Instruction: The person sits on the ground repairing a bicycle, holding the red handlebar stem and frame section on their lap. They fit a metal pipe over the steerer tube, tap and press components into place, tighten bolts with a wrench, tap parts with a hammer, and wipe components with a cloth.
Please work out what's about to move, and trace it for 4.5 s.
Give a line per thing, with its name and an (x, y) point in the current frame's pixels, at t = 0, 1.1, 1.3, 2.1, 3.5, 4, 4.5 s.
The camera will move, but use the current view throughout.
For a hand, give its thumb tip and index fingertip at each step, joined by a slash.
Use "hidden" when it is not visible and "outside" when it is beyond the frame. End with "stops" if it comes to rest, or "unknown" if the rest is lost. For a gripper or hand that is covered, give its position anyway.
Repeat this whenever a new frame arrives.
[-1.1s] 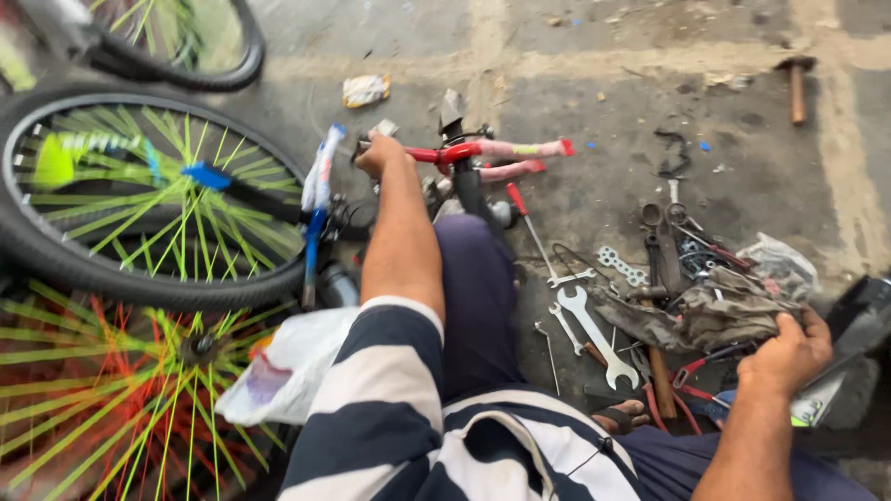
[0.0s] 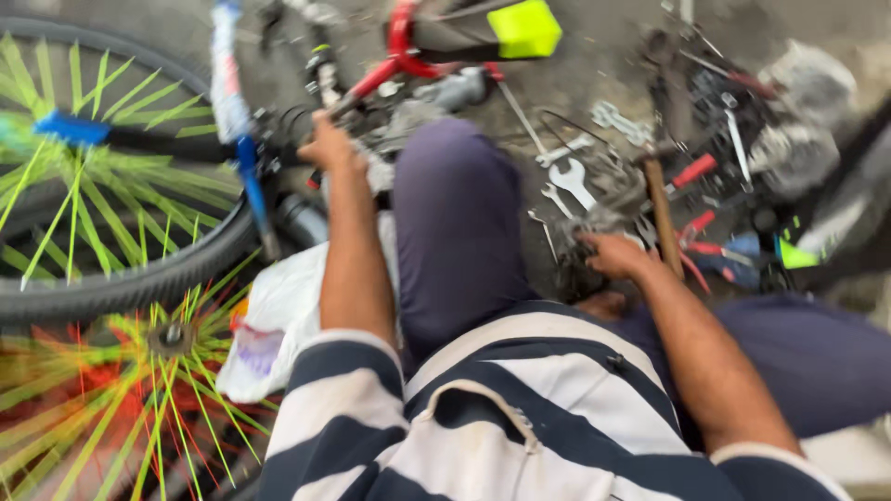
red bicycle fork with black and neon-yellow mudguard: (406, 53) (409, 33) stops
blue bicycle fork with black and blue mudguard: (245, 150) (245, 150) (245, 150) (237, 140) hidden outside outside
dirty grey rag: (588, 257) (597, 221) stops
small steel ring part: hidden (624, 200) (638, 203) (584, 200) (552, 217) (561, 215) hidden
left hand: (314, 88)/(330, 105) (538, 137)/(551, 97) (363, 113)/(351, 99) (260, 177)/(240, 163) unknown
right hand: (580, 261)/(565, 230) (605, 204)/(618, 190) (614, 199)/(616, 198) (573, 199)/(579, 190) (551, 229)/(559, 206) (557, 230)/(568, 208) (550, 218)/(560, 192)

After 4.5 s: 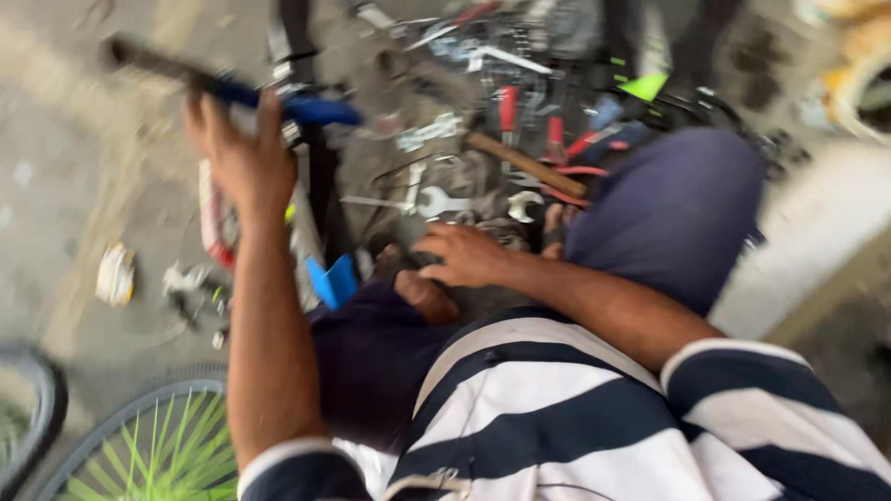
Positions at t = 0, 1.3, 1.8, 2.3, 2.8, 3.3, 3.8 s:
blue bicycle fork with black and blue mudguard: (265, 100) (263, 124) (263, 121) (260, 123) (263, 122) (265, 121) (274, 107)
small dark metal headset rings: hidden (758, 174) (750, 182) (751, 163) (755, 162) (763, 168) (762, 126)
left hand: (272, 99)/(222, 88) (265, 142)/(187, 130) (257, 141)/(187, 129) (254, 142)/(196, 132) (250, 133)/(201, 129) (262, 122)/(201, 127) (274, 121)/(207, 102)
right hand: (424, 277)/(415, 248) (751, 166)/(772, 158) (743, 166)/(752, 176) (735, 161)/(764, 143) (752, 153)/(762, 145) (766, 153)/(774, 150) (759, 120)/(768, 108)

